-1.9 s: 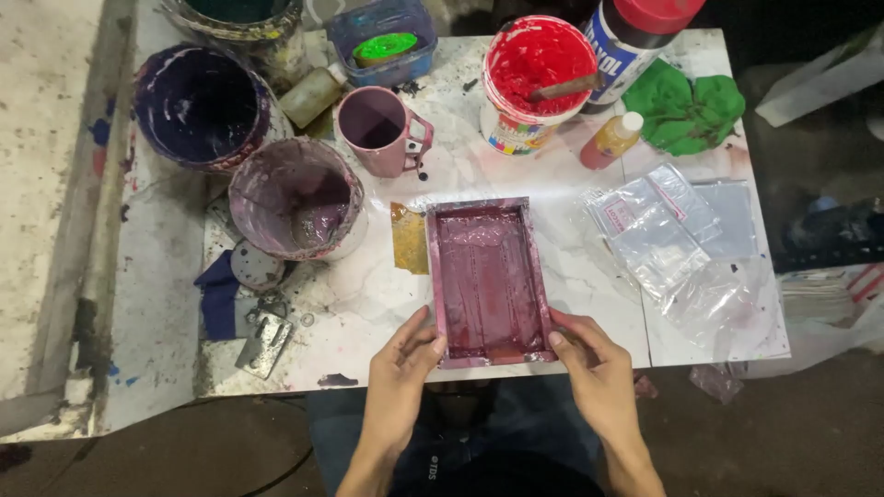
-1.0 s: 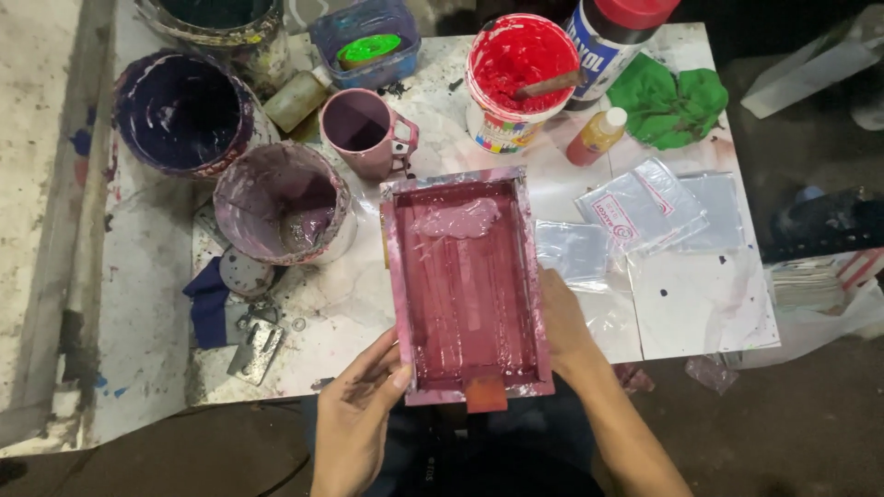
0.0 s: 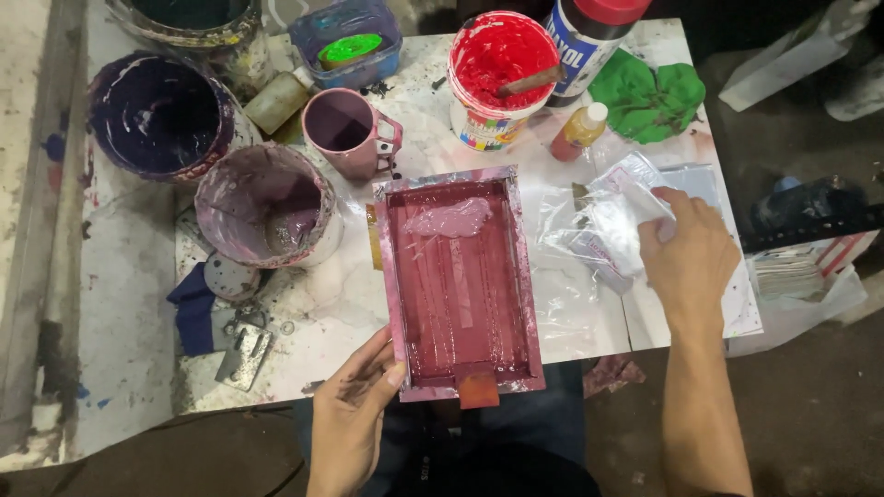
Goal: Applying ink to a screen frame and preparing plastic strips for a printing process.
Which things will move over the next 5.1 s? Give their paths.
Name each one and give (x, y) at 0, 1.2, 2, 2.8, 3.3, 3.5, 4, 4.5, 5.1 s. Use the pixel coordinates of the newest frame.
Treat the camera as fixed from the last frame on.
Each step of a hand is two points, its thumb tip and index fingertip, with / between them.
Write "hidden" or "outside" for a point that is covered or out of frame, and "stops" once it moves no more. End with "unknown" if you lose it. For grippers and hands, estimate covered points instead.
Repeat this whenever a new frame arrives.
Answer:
pink ink-stained screen frame: (457, 283) (471, 288) stops
clear plastic strip: (601, 235) (620, 229) (622, 225) (626, 220) (621, 231) (616, 233) (610, 231) (602, 238) (600, 245)
right hand: (665, 224)/(658, 195) (572, 248)/(577, 257) (569, 226)/(576, 226) (600, 275)/(612, 283) (573, 263)/(578, 255) (575, 267)/(576, 238) (559, 235)/(568, 208) (561, 243)/(557, 228) (573, 272)/(557, 212)

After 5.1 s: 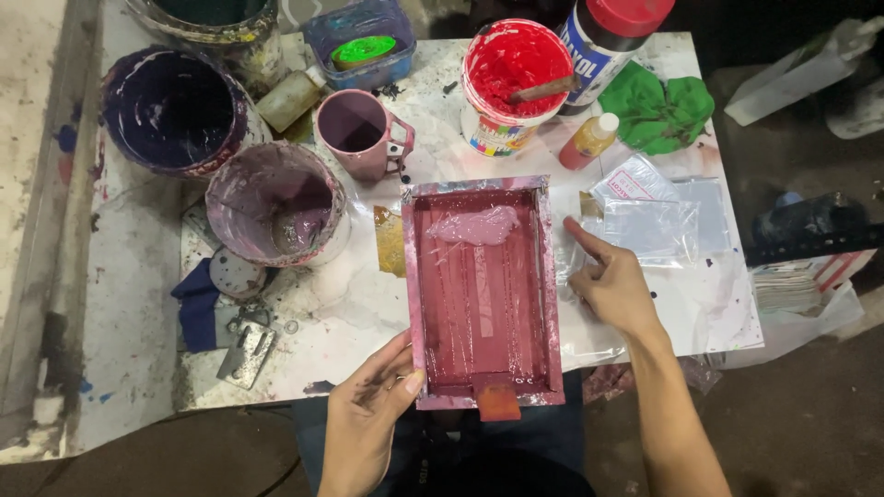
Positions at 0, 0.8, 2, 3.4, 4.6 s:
pink ink-stained screen frame: (482, 293) (480, 294) (460, 296) (458, 293) (456, 213)
clear plastic strip: (608, 255) (610, 272) (552, 272) (568, 271) hidden
left hand: (419, 378)/(410, 331) (415, 380)/(406, 333) (398, 390)/(389, 339) (396, 389)/(386, 340) (392, 338)/(375, 281)
right hand: (579, 282)/(565, 221) (601, 262)/(677, 228) (548, 302)/(542, 245) (545, 271)/(580, 249) (517, 293)/(526, 259)

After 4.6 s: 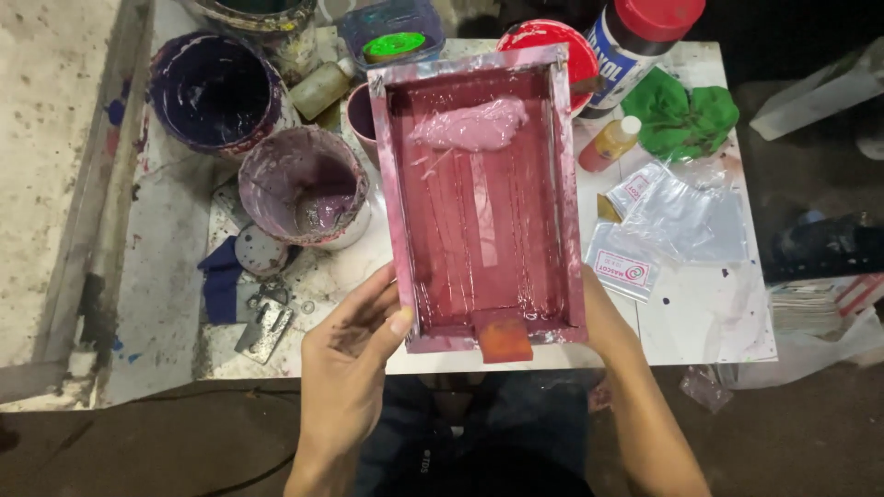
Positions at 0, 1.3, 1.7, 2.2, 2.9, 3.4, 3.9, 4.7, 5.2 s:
pink ink-stained screen frame: (478, 200) (474, 168) (468, 167) (457, 168) (430, 181) (420, 180) (443, 177) (435, 179) (474, 213)
green rag: (680, 117) (680, 117) (680, 117) (680, 117) (672, 108) (565, 230) (554, 223) (537, 212) (632, 227)
left hand: (410, 316)/(396, 263) (405, 289)/(391, 233) (398, 292)/(384, 237) (388, 293)/(374, 240) (366, 306)/(349, 255) (358, 304)/(342, 254) (381, 292)/(366, 246) (372, 296)/(358, 246) (408, 314)/(396, 266)
right hand: (532, 286)/(543, 254) (484, 304)/(505, 296) (422, 343)/(450, 347) (509, 322)/(515, 318) (697, 116)/(707, 114) (575, 252)/(564, 231) (492, 249)/(486, 240) (520, 242)/(512, 212) (656, 223)/(670, 212)

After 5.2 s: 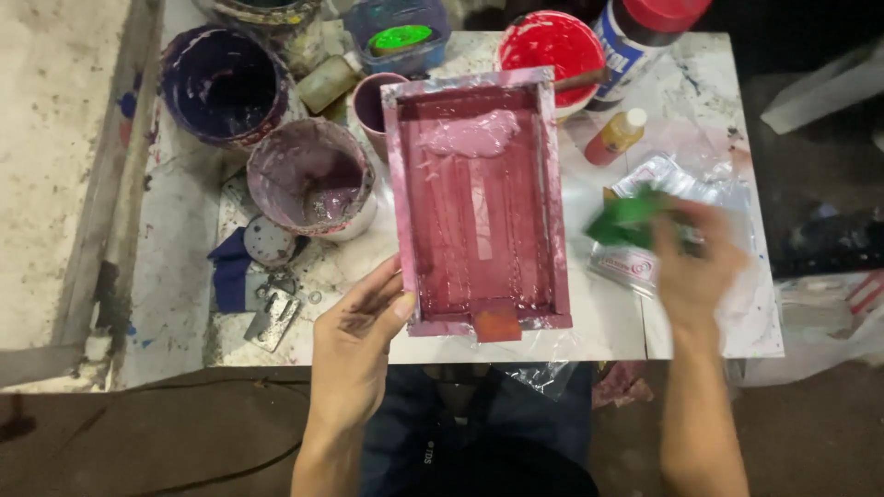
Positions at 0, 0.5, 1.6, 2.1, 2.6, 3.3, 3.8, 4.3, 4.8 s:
pink ink-stained screen frame: (477, 204) (499, 222) (432, 190) (423, 164) (427, 159) (452, 179) (455, 190) (476, 240) (464, 235)
green rag: (635, 221) (728, 205) (687, 199) stops
clear plastic strip: (532, 362) (532, 362) (550, 273) (547, 241) (544, 220) (565, 228) (565, 219) (563, 233) (562, 231)
left hand: (410, 303)/(399, 256) (433, 309)/(422, 264) (361, 316)/(349, 261) (359, 285)/(345, 234) (362, 276)/(351, 226) (388, 285)/(378, 237) (402, 284)/(384, 240) (416, 317)/(408, 279) (403, 317)/(393, 277)
right hand: (660, 217)/(674, 206) (776, 182)/(774, 167) (550, 228)/(541, 223) (496, 274)/(491, 247) (519, 261)/(517, 224) (554, 237)/(560, 209) (580, 234)/(590, 188) (584, 269)/(586, 236) (617, 262)/(626, 225)

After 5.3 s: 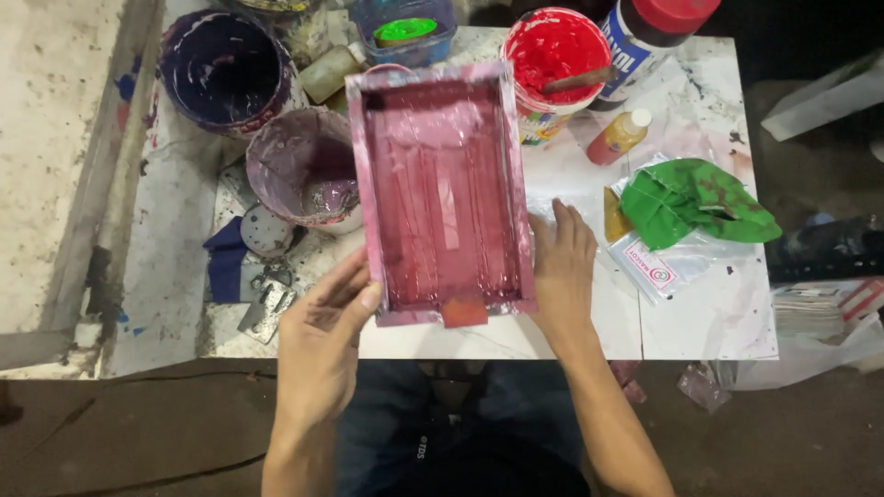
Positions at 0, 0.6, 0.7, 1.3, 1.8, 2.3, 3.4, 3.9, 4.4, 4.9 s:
pink ink-stained screen frame: (442, 195) (428, 151) (430, 156) (563, 273) (584, 271) (601, 258) (703, 243) (682, 248) (621, 250) (583, 261)
clear plastic strip: (552, 221) (559, 217) (559, 217) (559, 217) (559, 217) (475, 222) (490, 221) (491, 221) (484, 219) (474, 221)
left hand: (378, 297)/(364, 246) (358, 259)/(349, 211) (362, 263)/(351, 215) (504, 333)/(496, 295) (503, 327)/(501, 292) (453, 264)/(417, 213) (565, 278)/(557, 223) (577, 279)/(569, 220) (502, 260)/(469, 205) (492, 259)/(450, 200)
right hand: (516, 249)/(530, 217) (509, 263)/(521, 218) (518, 269)/(523, 214) (610, 339)/(625, 314) (634, 350)/(620, 346) (639, 337)/(629, 333) (720, 343)/(706, 349) (703, 342)/(694, 354) (654, 338)/(641, 333) (622, 337)/(609, 335)

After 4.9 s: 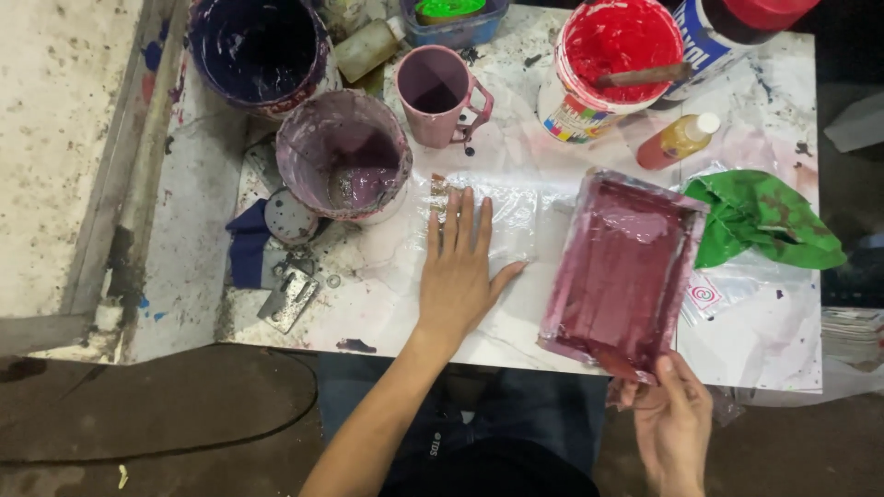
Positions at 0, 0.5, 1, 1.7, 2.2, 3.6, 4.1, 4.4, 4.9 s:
pink ink-stained screen frame: (623, 273) (711, 275) (759, 280) (679, 273) (561, 272) (509, 259) (511, 250) (506, 240) (549, 238)
clear plastic strip: (508, 221) (523, 220) (529, 221) (525, 222) (497, 220) (583, 230) stops
left hand: (525, 264)/(486, 198) (611, 296)/(607, 230) (637, 301)/(630, 235) (589, 294)/(568, 222) (496, 256)/(484, 204) (463, 274)/(455, 247) (467, 270)/(458, 236) (465, 259)/(455, 229) (503, 268)/(486, 223)
right hand: (660, 359)/(645, 354) (731, 376)/(713, 385) (767, 385)/(758, 361) (706, 369)/(689, 368) (608, 345)/(596, 346) (557, 326)/(565, 298) (558, 316)/(566, 290) (553, 309)/(560, 282) (589, 314)/(602, 292)

